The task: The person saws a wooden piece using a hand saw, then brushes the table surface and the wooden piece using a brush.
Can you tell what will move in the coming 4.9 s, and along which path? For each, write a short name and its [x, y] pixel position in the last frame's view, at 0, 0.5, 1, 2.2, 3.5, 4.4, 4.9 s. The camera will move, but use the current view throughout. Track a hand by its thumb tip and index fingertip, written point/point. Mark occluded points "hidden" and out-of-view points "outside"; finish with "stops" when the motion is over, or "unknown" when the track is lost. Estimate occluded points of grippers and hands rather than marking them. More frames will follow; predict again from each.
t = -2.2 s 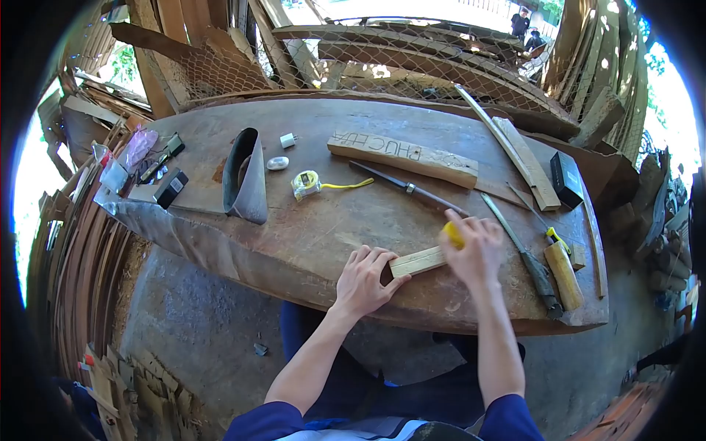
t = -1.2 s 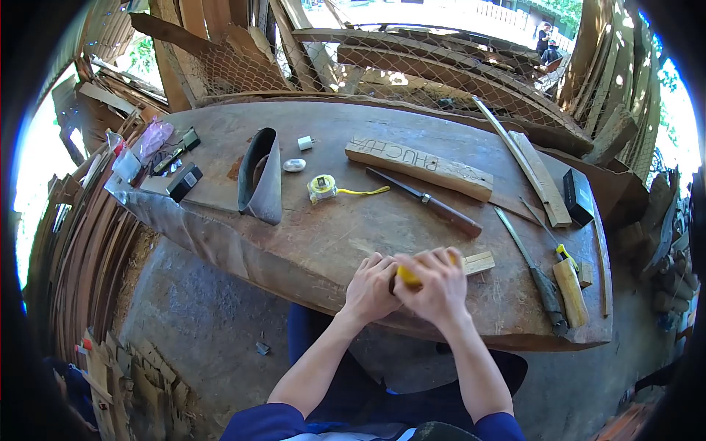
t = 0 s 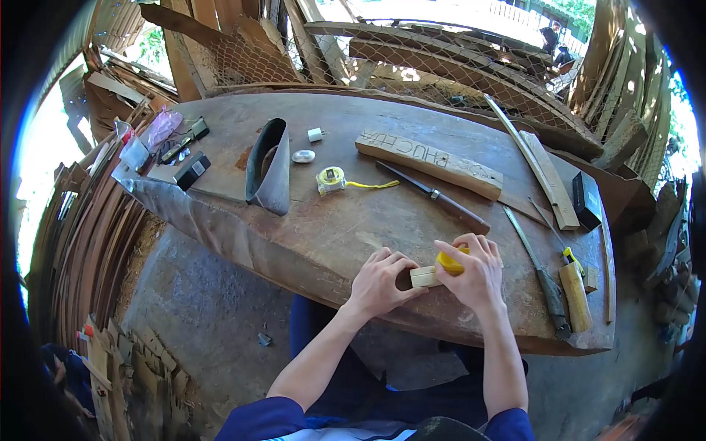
yellow scrub brush: [457, 259] [440, 260] [433, 258] [476, 262] [460, 276] [486, 246] [472, 245]
small pale wooden block: [451, 272] [456, 269] [456, 267] [452, 274] [457, 268] [454, 258] [451, 260]
right hand: [435, 267]/[433, 246] [418, 266]/[434, 253] [414, 262]/[428, 251] [458, 267]/[473, 256] [440, 278]/[460, 268] [459, 250]/[470, 236] [442, 249]/[453, 237]

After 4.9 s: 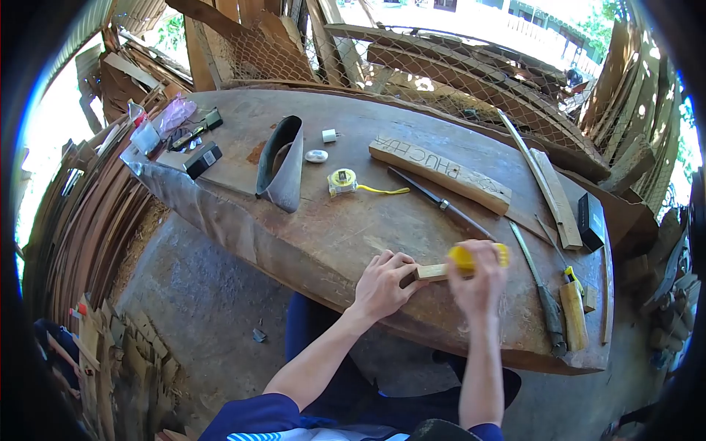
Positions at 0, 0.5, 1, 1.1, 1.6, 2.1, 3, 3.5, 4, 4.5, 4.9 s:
yellow scrub brush: [478, 257] [503, 261] [508, 262] [462, 265] [474, 259] [475, 258] [508, 256] [505, 257] [507, 258] [503, 259] [470, 264]
right hand: [448, 259]/[460, 248] [475, 257]/[488, 247] [481, 261]/[492, 251] [431, 270]/[442, 256] [444, 263]/[457, 251] [444, 263]/[459, 249] [478, 255]/[492, 243] [479, 256]/[494, 245] [476, 258]/[491, 246] [471, 260]/[484, 247] [440, 269]/[455, 254]

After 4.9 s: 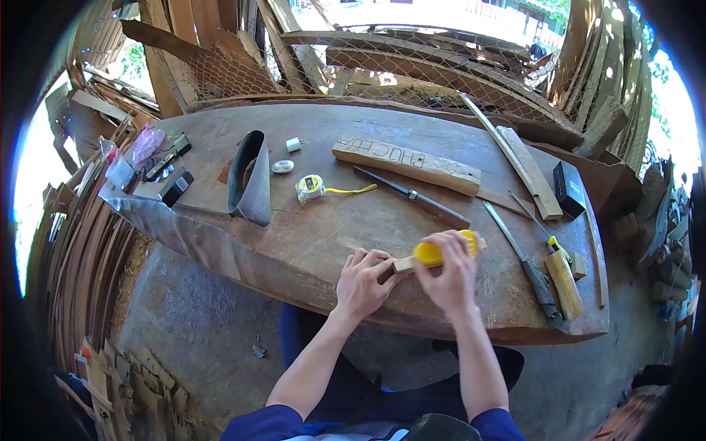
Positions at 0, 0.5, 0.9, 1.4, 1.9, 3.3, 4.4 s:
yellow scrub brush: [445, 249] [433, 251] [417, 252] [511, 253] [525, 212] [412, 261] [429, 271]
small pale wooden block: [437, 256] [437, 255] [435, 257] [440, 243] [482, 231] [392, 272] [393, 275]
left hand: [403, 275]/[397, 263] [402, 275]/[394, 264] [399, 273]/[393, 262] [439, 227]/[421, 218] [492, 237]/[486, 228] [363, 296]/[352, 275] [365, 299]/[354, 278]
right hand: [415, 259]/[427, 242] [405, 261]/[416, 245] [387, 268]/[398, 250] [497, 250]/[505, 237] [491, 232]/[503, 209] [385, 275]/[393, 259] [409, 274]/[423, 259]

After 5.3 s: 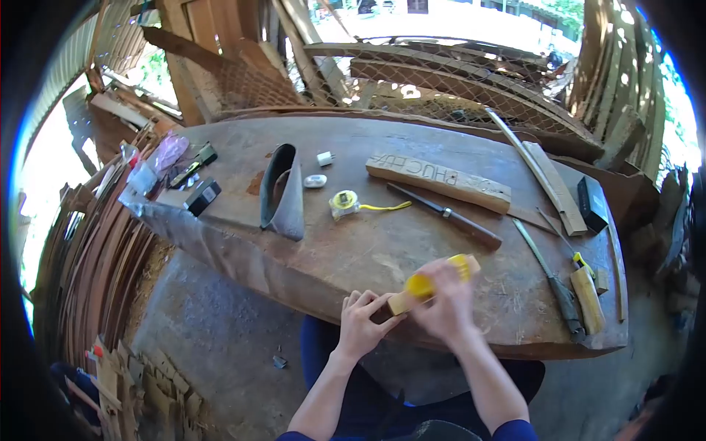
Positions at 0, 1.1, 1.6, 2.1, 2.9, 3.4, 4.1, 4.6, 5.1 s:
yellow scrub brush: [437, 278] [474, 266] [464, 274] [463, 279] [467, 275] [456, 278] [434, 293] [458, 278] [422, 285]
right hand: [410, 293]/[421, 276] [445, 277]/[456, 260] [435, 287]/[447, 268] [434, 293]/[446, 276] [433, 286]/[444, 268] [440, 312]/[452, 260] [409, 317]/[415, 291] [431, 297]/[442, 274] [396, 306]/[404, 282]

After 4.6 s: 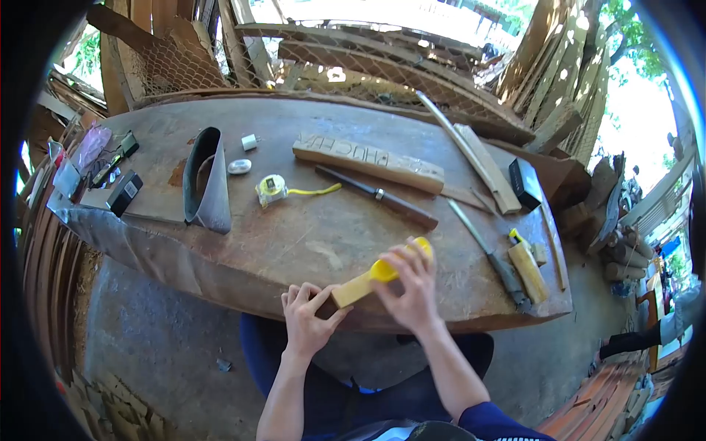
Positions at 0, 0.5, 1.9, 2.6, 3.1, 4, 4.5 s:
yellow scrub brush: [400, 260] [364, 271] [391, 270] [378, 272] [409, 266] [390, 254] [416, 244]
small pale wooden block: [373, 279] [378, 276] [372, 280] [378, 276] [400, 268] [400, 258] [395, 263]
left hand: [349, 311]/[336, 288] [350, 310]/[337, 289] [348, 309]/[337, 287] [349, 308]/[337, 286] [377, 296]/[359, 279] [371, 278]/[362, 267] [373, 282]/[361, 268]
right hand: [374, 281]/[383, 258] [339, 295]/[345, 269] [366, 291]/[374, 266] [351, 296]/[357, 272] [389, 285]/[398, 260] [362, 276]/[372, 251] [390, 262]/[401, 239]

